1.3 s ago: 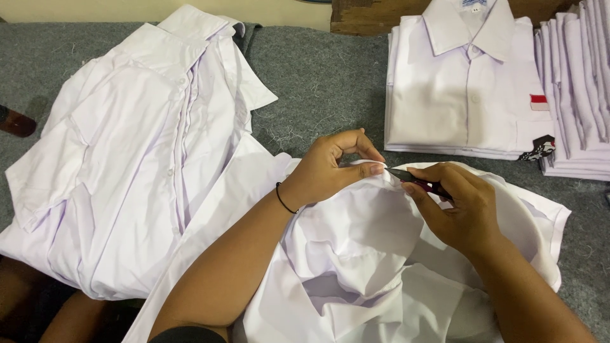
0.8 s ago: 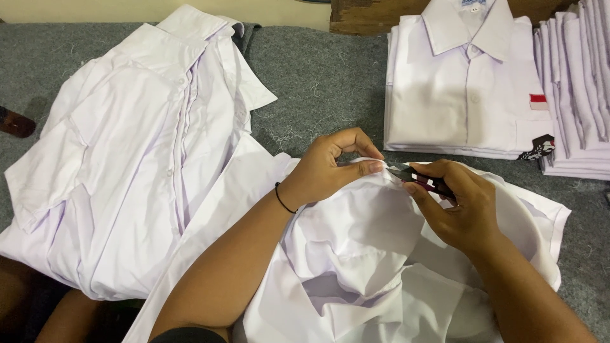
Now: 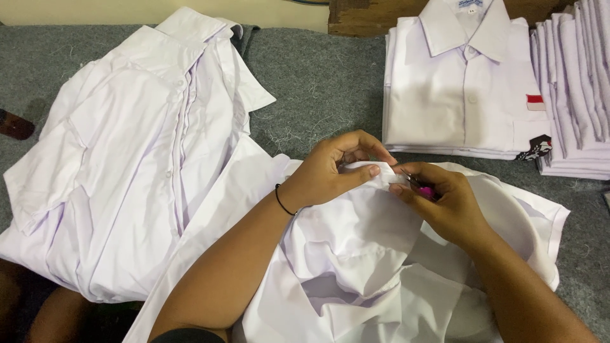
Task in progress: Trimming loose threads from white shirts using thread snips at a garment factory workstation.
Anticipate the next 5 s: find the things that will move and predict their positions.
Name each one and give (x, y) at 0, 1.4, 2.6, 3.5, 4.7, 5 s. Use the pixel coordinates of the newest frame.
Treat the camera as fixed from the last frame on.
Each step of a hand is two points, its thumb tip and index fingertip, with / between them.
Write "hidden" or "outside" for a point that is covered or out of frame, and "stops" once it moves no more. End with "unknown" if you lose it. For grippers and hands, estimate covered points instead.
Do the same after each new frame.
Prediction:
black and pink thread snips: (421, 188) (434, 193) (414, 192) (413, 192) (418, 187) (416, 188)
left hand: (381, 169)/(389, 155) (376, 159)/(384, 168) (373, 178)/(379, 183) (376, 197)/(380, 191) (377, 169)/(380, 165) (374, 160)/(381, 161)
right hand: (397, 189)/(395, 175) (407, 179)/(408, 186) (397, 184)/(395, 174) (399, 185)/(397, 175) (404, 176)/(403, 170) (395, 182)/(402, 171)

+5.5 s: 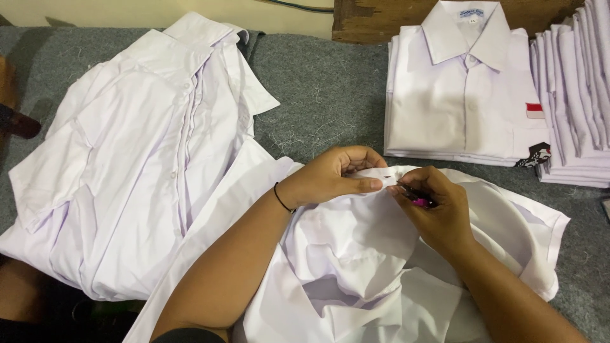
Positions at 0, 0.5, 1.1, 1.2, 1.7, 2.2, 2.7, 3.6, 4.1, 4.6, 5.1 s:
black and pink thread snips: (417, 196) (419, 186) (413, 183) (413, 183) (416, 184) (416, 185) (415, 184) (413, 188) stops
left hand: (380, 188)/(387, 172) (378, 174)/(385, 163) (376, 176)/(386, 159) (375, 176)/(386, 159) (375, 178)/(385, 158) (381, 182)/(384, 157) (382, 176)/(381, 164) (382, 179)/(386, 175) (381, 181)/(383, 179) stops
right hand: (396, 190)/(403, 183) (402, 189)/(410, 170) (401, 186)/(408, 174) (401, 186)/(408, 174) (403, 184)/(410, 170) (405, 182)/(412, 170) (400, 186)/(406, 173) (399, 191)/(403, 179) (399, 191)/(403, 179) (400, 196)/(407, 183) (399, 198)/(410, 189)

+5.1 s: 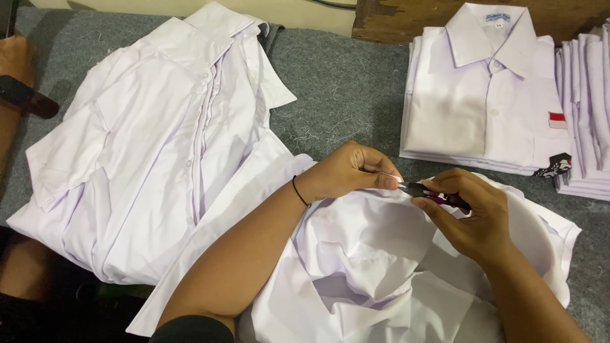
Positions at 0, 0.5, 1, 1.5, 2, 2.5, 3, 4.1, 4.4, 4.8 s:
black and pink thread snips: (433, 194) (434, 196) (433, 194) (433, 193) (434, 192) (436, 193) (437, 193) (434, 192) (434, 193) (447, 189)
right hand: (416, 200)/(429, 191) (416, 201)/(429, 193) (416, 201)/(427, 189) (417, 199)/(428, 189) (418, 198)/(432, 188) (419, 198)/(432, 188) (419, 196)/(432, 188) (418, 196)/(430, 189) (417, 197)/(430, 189) (426, 195)/(439, 176)

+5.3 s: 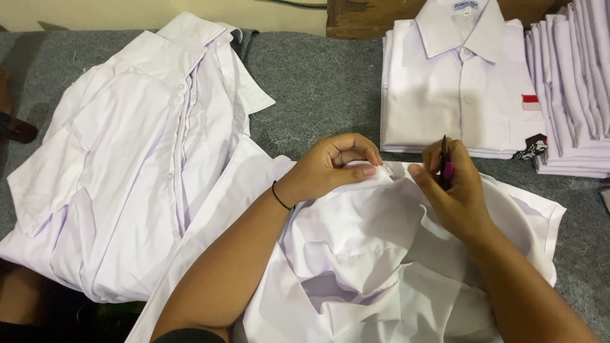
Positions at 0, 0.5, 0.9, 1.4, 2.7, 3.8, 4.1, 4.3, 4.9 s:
black and pink thread snips: (445, 166) (444, 159) (462, 163) (453, 169) (437, 168) (416, 180) (415, 182) stops
left hand: (373, 173)/(376, 161) (363, 144)/(380, 136) (376, 169)/(380, 140) (367, 174)/(371, 157) (355, 164)/(358, 154) (377, 185)/(382, 186) (386, 186)/(384, 185) (389, 186)/(380, 188) (386, 184)/(390, 186)
right hand: (415, 165)/(429, 164) (410, 166)/(435, 162) (424, 162)/(449, 160) (421, 163)/(444, 165) (406, 171)/(436, 170) (392, 194)/(407, 176) (390, 193)/(404, 175) (388, 194)/(403, 177) (392, 198)/(402, 173)

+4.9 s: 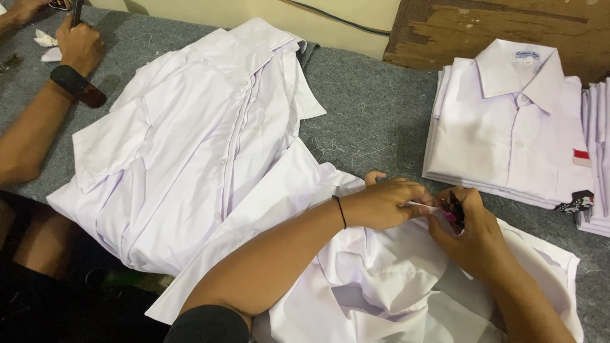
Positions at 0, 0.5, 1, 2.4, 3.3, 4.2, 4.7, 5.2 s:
black and pink thread snips: (454, 212) (452, 213) (458, 211) (460, 231) (459, 229) (442, 212) stops
left hand: (431, 208)/(431, 211) (434, 218)/(427, 219) (432, 209)/(428, 211) (429, 193)/(431, 196) (431, 192)/(429, 197) (431, 187)/(429, 193) stops
right hand: (432, 223)/(447, 201) (432, 225)/(445, 203) (433, 218)/(452, 202) (461, 218)/(465, 258) (460, 216)/(462, 249) (447, 223)/(454, 245) (442, 226)/(445, 240) (442, 224)/(447, 238)

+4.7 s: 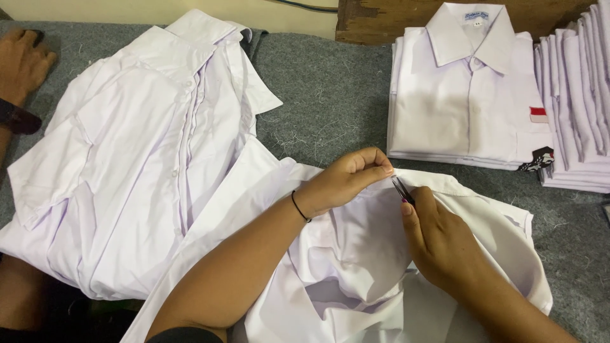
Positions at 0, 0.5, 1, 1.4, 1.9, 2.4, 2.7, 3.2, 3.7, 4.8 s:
black and pink thread snips: (404, 192) (404, 191) (413, 204) (421, 214) (418, 212) (418, 212) (417, 213) (437, 217) (436, 196) (429, 190)
left hand: (391, 169)/(391, 175) (391, 167)/(388, 174) (388, 171)/(390, 173) (394, 178)/(390, 180) (395, 178)/(397, 178) (393, 179)/(395, 182) (394, 179)/(393, 184) (394, 179)/(396, 181) (398, 186)/(403, 192) (403, 199)/(407, 181)
right hand: (406, 207)/(413, 220) (406, 205)/(414, 217) (419, 189)/(403, 220) (424, 189)/(405, 219) (423, 190)/(403, 220) (424, 190)/(407, 223) (419, 192)/(411, 223) (451, 196)/(419, 228) (402, 201)/(412, 193) (406, 193)/(412, 192)

